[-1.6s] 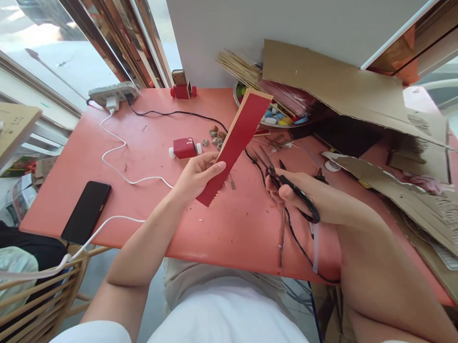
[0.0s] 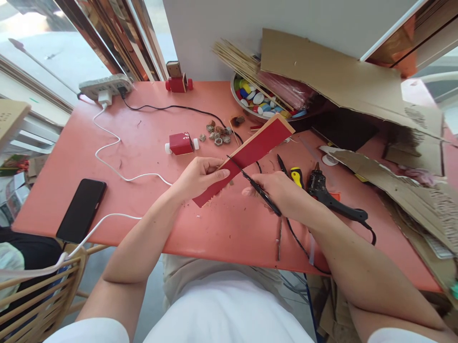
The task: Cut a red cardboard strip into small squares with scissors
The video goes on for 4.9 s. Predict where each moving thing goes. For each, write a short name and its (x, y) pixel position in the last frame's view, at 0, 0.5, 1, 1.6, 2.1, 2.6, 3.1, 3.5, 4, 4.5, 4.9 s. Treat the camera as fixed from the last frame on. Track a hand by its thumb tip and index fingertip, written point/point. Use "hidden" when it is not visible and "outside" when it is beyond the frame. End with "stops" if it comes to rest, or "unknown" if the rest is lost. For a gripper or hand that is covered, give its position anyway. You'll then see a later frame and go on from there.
black scissors: (258, 188) (265, 171) (283, 157) (269, 162) (253, 189) (252, 189) (250, 190) (250, 190) (250, 191) (251, 184) (255, 177)
red cardboard strip with brown back: (243, 159) (219, 181) (245, 177) (234, 147) (229, 145) (232, 151) (232, 153) (232, 153) (220, 165) (221, 164) (221, 154)
left hand: (243, 176)/(232, 181) (245, 171)/(238, 173) (256, 174)/(255, 178) (237, 156)/(224, 161) (228, 156)/(214, 154) (232, 165)/(217, 160) (230, 165)/(218, 161) (230, 165)/(217, 163) (234, 169)/(219, 168) (241, 167)/(221, 167) (227, 149)/(220, 150)
right hand: (229, 187)/(251, 196) (239, 172)/(259, 183) (245, 159)/(263, 169) (248, 163)/(259, 177) (239, 188)/(245, 192) (236, 187)/(243, 193) (231, 186)/(241, 193) (229, 186)/(241, 195) (225, 187)/(239, 194) (226, 180)/(250, 191) (232, 175)/(254, 186)

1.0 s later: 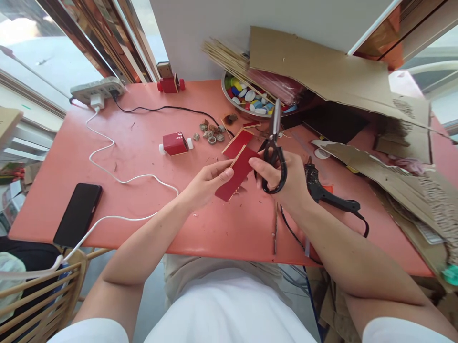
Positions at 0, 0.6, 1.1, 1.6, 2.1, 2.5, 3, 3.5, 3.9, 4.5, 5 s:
black scissors: (273, 152) (259, 157) (247, 185) (245, 186) (245, 187) (244, 187) (244, 187) (244, 180) (248, 173) (237, 194) (237, 194)
red cardboard strip with brown back: (238, 173) (226, 145) (220, 143) (224, 149) (225, 151) (224, 151) (213, 163) (213, 162) (214, 153) (225, 163) (235, 172)
left hand: (246, 170)/(249, 175) (229, 153)/(217, 159) (219, 154)/(207, 152) (224, 162)/(210, 158) (222, 163)/(211, 159) (222, 162)/(210, 161) (226, 166)/(212, 166) (233, 164)/(214, 165) (219, 147)/(213, 149) (234, 163)/(220, 161) (243, 171)/(229, 167)
right hand: (236, 156)/(256, 165) (238, 159)/(252, 173) (231, 185)/(240, 189) (229, 184)/(238, 190) (224, 184)/(237, 191) (223, 183)/(236, 192) (219, 185)/(235, 192) (219, 178)/(244, 188) (226, 173)/(249, 182) (232, 175)/(234, 175) (235, 170)/(243, 170)

